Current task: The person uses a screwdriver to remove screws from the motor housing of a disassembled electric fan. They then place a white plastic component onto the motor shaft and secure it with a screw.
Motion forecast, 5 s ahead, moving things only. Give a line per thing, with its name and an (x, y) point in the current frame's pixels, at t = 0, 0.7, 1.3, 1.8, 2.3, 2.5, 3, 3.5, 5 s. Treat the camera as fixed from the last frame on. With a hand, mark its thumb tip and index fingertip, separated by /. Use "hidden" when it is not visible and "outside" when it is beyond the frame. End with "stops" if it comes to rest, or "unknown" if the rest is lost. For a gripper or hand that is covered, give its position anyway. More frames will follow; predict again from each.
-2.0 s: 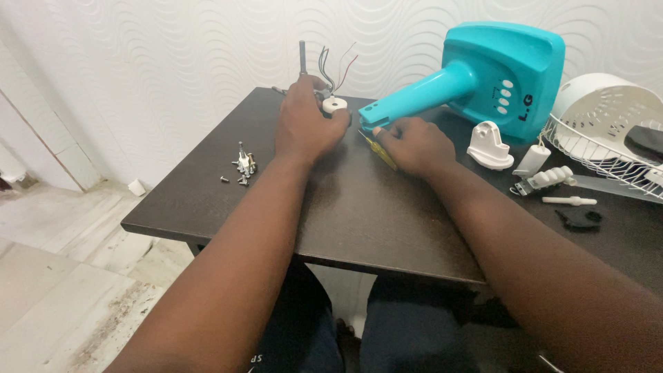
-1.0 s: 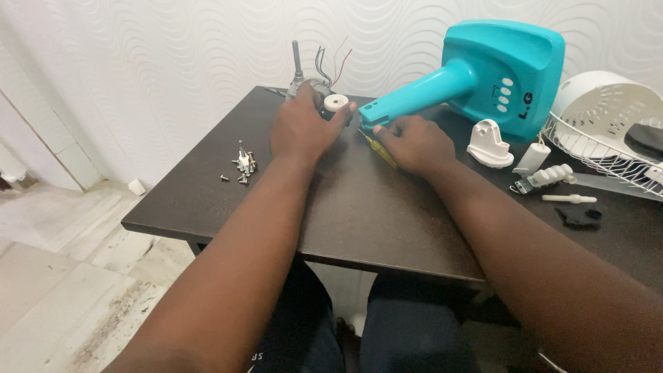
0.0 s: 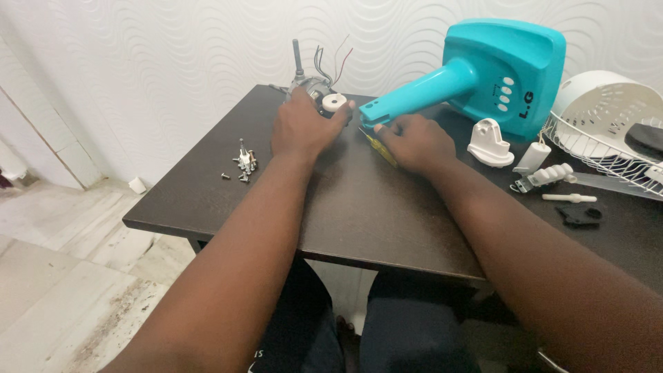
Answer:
left hand: (354, 107)/(307, 101) (349, 108)/(301, 103) (350, 112)/(304, 102) (352, 113)/(293, 101) (342, 160)/(299, 152) (310, 171)/(292, 167) (270, 189)/(256, 195) (259, 193)/(233, 202) (224, 169)/(212, 171)

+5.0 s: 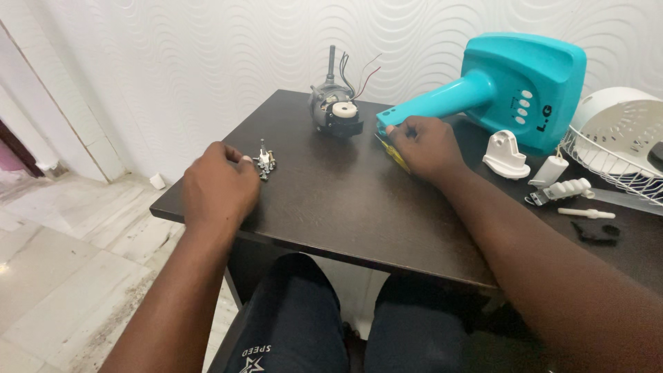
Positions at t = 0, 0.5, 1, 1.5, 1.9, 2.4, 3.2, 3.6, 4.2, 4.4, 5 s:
small silver screw: hidden hidden hidden hidden hidden hidden hidden hidden (261, 148) (268, 148) (351, 124)
left hand: (247, 163)/(237, 163) (273, 143)/(256, 146) (264, 137)/(255, 137) (241, 152)/(238, 148) (252, 160)/(260, 156) (259, 160)/(262, 158) (263, 162)/(270, 161) (262, 161)/(268, 161) (261, 147)/(263, 146) (263, 149)/(267, 147) (347, 122)/(349, 118)
right hand: (389, 130)/(401, 140) (389, 130)/(401, 142) (390, 130)/(403, 142) (390, 131)/(403, 141) (390, 131)/(402, 141) (388, 131)/(402, 144) (387, 131)/(401, 143) (374, 141)/(385, 140) (327, 173)/(332, 155) (327, 165)/(333, 134) (355, 133)/(357, 123)

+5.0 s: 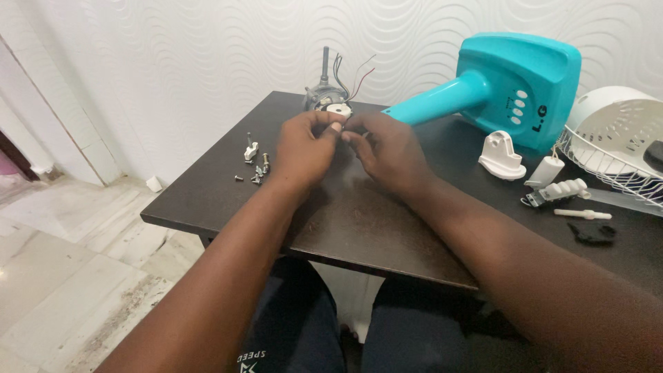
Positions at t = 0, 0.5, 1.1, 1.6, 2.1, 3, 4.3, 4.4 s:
yellow screwdriver: hidden hidden hidden (386, 147) (371, 143) (363, 143) (369, 149) (369, 150)
small silver screw: (342, 126) (346, 125) hidden hidden (331, 162) stops
left hand: (338, 125)/(340, 120) (341, 116)/(342, 119) (325, 109)/(318, 113) (346, 130)/(323, 102) (332, 121)/(311, 96) (328, 120)/(320, 90) (318, 120)/(321, 102) (321, 120)/(321, 102)
right hand: (345, 136)/(347, 125) (352, 131)/(355, 119) (380, 127)/(382, 121) (379, 150)/(383, 140) (377, 147)/(380, 135) (383, 150)/(372, 137) (355, 157)/(348, 144) (346, 165)/(341, 154)

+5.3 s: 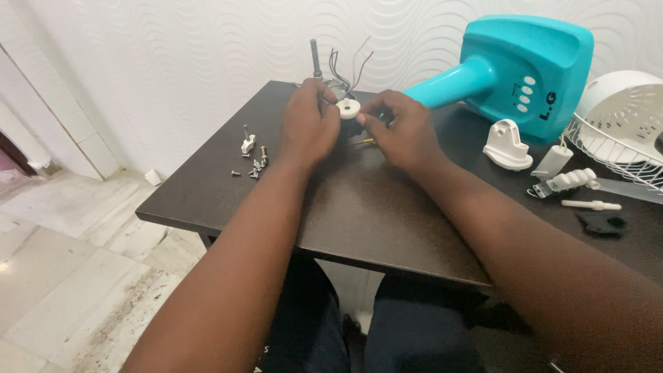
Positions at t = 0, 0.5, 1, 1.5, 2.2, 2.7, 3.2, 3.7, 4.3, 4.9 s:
small silver screw: (358, 116) (370, 101) (366, 100) (362, 101) hidden hidden hidden hidden hidden hidden
left hand: (330, 104)/(326, 95) (342, 103)/(335, 96) (345, 101)/(336, 97) (360, 105)/(354, 98) (343, 99)/(337, 97) stops
right hand: (361, 118)/(365, 111) (373, 104)/(374, 93) (371, 107)/(368, 94) (367, 107)/(381, 90) (364, 107)/(376, 88) (355, 125)/(355, 105) (356, 124)/(356, 104) (357, 124)/(361, 98) (358, 123)/(357, 104) (356, 123)/(358, 99)

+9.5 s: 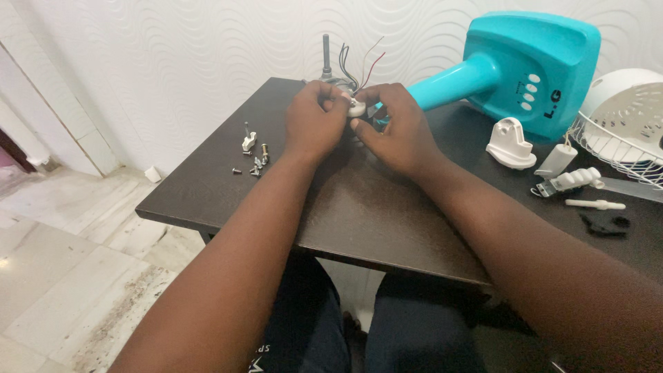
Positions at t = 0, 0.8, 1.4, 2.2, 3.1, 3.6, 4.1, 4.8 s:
yellow screwdriver: hidden hidden hidden hidden (377, 136) (378, 126) (381, 114) (373, 117)
left hand: (345, 96)/(338, 98) (345, 97)/(337, 98) (344, 101)/(337, 100) (334, 93)/(325, 94) (335, 99)/(304, 109) (334, 97)/(303, 109) (335, 92)/(304, 118) (325, 85)/(322, 106)
right hand: (356, 124)/(359, 96) (356, 125)/(360, 97) (355, 126)/(357, 98) (374, 116)/(379, 99) (385, 136)/(390, 135) (399, 124)/(402, 123) (370, 121)/(369, 104) (368, 129)/(368, 112)

